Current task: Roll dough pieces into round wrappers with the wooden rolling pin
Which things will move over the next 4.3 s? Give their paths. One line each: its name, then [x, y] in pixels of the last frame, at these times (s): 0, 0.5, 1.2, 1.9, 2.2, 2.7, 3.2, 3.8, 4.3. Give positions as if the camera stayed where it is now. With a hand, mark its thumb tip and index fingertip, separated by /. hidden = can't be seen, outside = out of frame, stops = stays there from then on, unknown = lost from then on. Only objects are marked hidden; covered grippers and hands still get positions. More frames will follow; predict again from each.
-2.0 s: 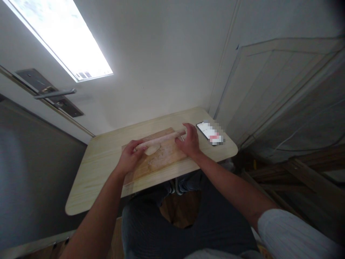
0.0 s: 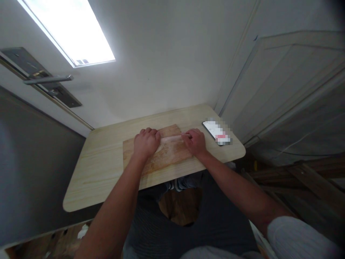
wooden rolling pin: [170, 139] [174, 146] [173, 143] [173, 139] [173, 139] [174, 141] [174, 144] [175, 148] [175, 152]
left hand: [159, 133]/[158, 137] [160, 137]/[158, 141] [160, 134]/[158, 139] [161, 131]/[158, 136] [161, 131]/[159, 136] [161, 131]/[159, 136] [161, 134]/[161, 137] [161, 138]/[162, 139] [159, 145]/[161, 138]
right hand: [183, 134]/[185, 139] [185, 143]/[189, 147] [186, 139]/[190, 145] [186, 134]/[190, 140] [186, 134]/[190, 140] [187, 138]/[190, 144] [187, 143]/[189, 145] [187, 149]/[187, 148] [186, 157]/[187, 154]

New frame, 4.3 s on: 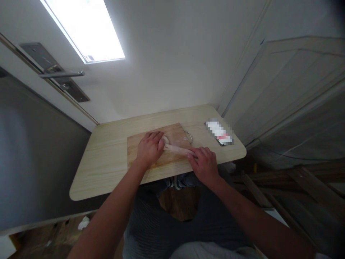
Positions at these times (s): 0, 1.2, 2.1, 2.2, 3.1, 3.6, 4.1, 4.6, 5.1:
wooden rolling pin: [178, 150] [181, 156] [179, 157] [179, 157] [181, 154] [181, 154] [182, 152] [181, 150] [180, 147]
round piece of dough: [164, 142] [156, 142] [159, 146] [159, 147] [161, 149] [160, 147] [165, 152] stops
left hand: [163, 142]/[165, 135] [151, 145]/[151, 145] [152, 151]/[152, 144] [152, 151]/[152, 144] [162, 155]/[156, 143] [161, 150]/[158, 139] [171, 134]/[172, 131] [170, 135]/[173, 132] [170, 131]/[171, 128]
right hand: [188, 155]/[189, 152] [194, 160]/[194, 160] [189, 160]/[195, 165] [189, 160]/[195, 164] [192, 158]/[199, 163] [194, 159]/[196, 162] [195, 156]/[200, 162] [196, 148]/[200, 154] [196, 143]/[201, 150]

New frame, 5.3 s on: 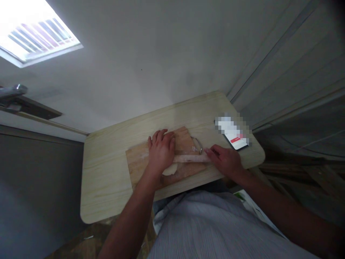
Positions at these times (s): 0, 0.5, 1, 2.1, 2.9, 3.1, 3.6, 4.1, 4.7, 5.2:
wooden rolling pin: [188, 158] [187, 159] [189, 159] [191, 171] [191, 170] [191, 168] [190, 164] [189, 160] [189, 158] [190, 162]
round piece of dough: [170, 168] [170, 168] [170, 168] [172, 172] [176, 185] stops
left hand: [173, 140]/[174, 134] [173, 142]/[175, 137] [174, 159]/[162, 151] [170, 157]/[170, 152] [176, 147]/[176, 141] [176, 145]/[175, 139] [175, 141]/[174, 136] [176, 139]/[174, 132] [176, 137]/[173, 130] [177, 142]/[175, 134]
right hand: [206, 150]/[211, 156] [207, 150]/[212, 157] [209, 152]/[212, 157] [205, 164]/[211, 171] [207, 166]/[211, 172] [207, 164]/[212, 170] [208, 157]/[213, 163] [209, 151]/[213, 157] [209, 148]/[212, 154] [209, 154]/[213, 160]

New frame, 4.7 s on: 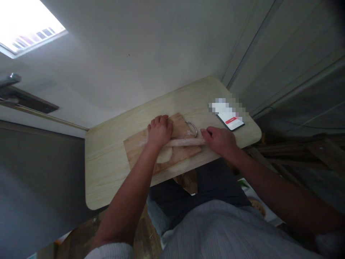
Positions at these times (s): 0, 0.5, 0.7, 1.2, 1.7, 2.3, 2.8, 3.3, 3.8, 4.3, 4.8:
wooden rolling pin: [185, 142] [186, 145] [186, 146] [187, 149] [188, 152] [190, 157] [193, 146] [189, 153] [187, 152] [188, 152] [188, 149]
left hand: [170, 122]/[168, 117] [171, 126]/[169, 119] [171, 127]/[169, 120] [171, 132]/[169, 124] [171, 139]/[169, 130] [171, 154]/[165, 143] [169, 162]/[157, 150] [162, 162]/[161, 144] [151, 150]/[156, 141] [167, 131]/[168, 127] [168, 128]/[168, 124]
right hand: [203, 130]/[208, 137] [203, 135]/[209, 143] [203, 137]/[209, 144] [203, 141]/[209, 148] [203, 147]/[209, 151] [201, 160]/[208, 158] [205, 151]/[212, 152] [202, 157]/[210, 157] [201, 155]/[208, 156] [201, 155]/[208, 154] [202, 150]/[208, 150]

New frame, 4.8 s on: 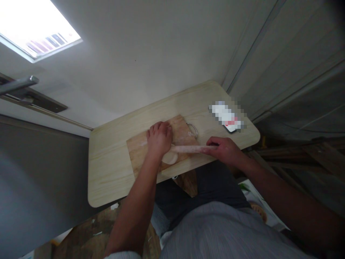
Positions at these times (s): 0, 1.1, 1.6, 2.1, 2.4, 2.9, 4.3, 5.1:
wooden rolling pin: [189, 149] [187, 145] [186, 143] [187, 146] [188, 147] [189, 150] [190, 151] [194, 154]
left hand: [170, 129]/[170, 125] [169, 124]/[169, 121] [169, 123]/[169, 120] [169, 124]/[169, 122] [169, 127]/[169, 124] [170, 135]/[170, 129] [165, 164]/[162, 144] [172, 132]/[172, 128]
right hand: [202, 150]/[208, 151] [200, 143]/[208, 144] [200, 140]/[208, 143] [201, 143]/[207, 145] [201, 146]/[208, 147] [202, 151]/[209, 150] [203, 161]/[206, 158] [208, 160]/[209, 155]

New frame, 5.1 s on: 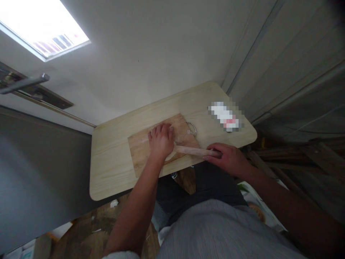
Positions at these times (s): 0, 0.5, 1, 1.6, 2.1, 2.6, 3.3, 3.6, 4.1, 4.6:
wooden rolling pin: [192, 151] [193, 146] [192, 142] [193, 147] [193, 152] [190, 154] [190, 147] stops
round piece of dough: [172, 152] [172, 152] [172, 152] [172, 152] [172, 152] [172, 152] [164, 148] [164, 147] [172, 150] [172, 150]
left hand: [172, 130]/[171, 126] [175, 125]/[174, 123] [175, 120]/[174, 120] [175, 126]/[174, 123] [175, 133]/[174, 127] [171, 144]/[170, 136] [167, 158]/[157, 145] [165, 157]/[157, 143] [175, 125]/[172, 121] [177, 124]/[175, 122]
right hand: [205, 157]/[207, 153] [207, 150]/[210, 148] [208, 144]/[212, 142] [206, 151]/[215, 149] [206, 157]/[214, 153] [207, 157]/[212, 155] [205, 154]/[212, 154] [203, 155]/[211, 154] [203, 154]/[211, 153] [203, 151]/[210, 149]

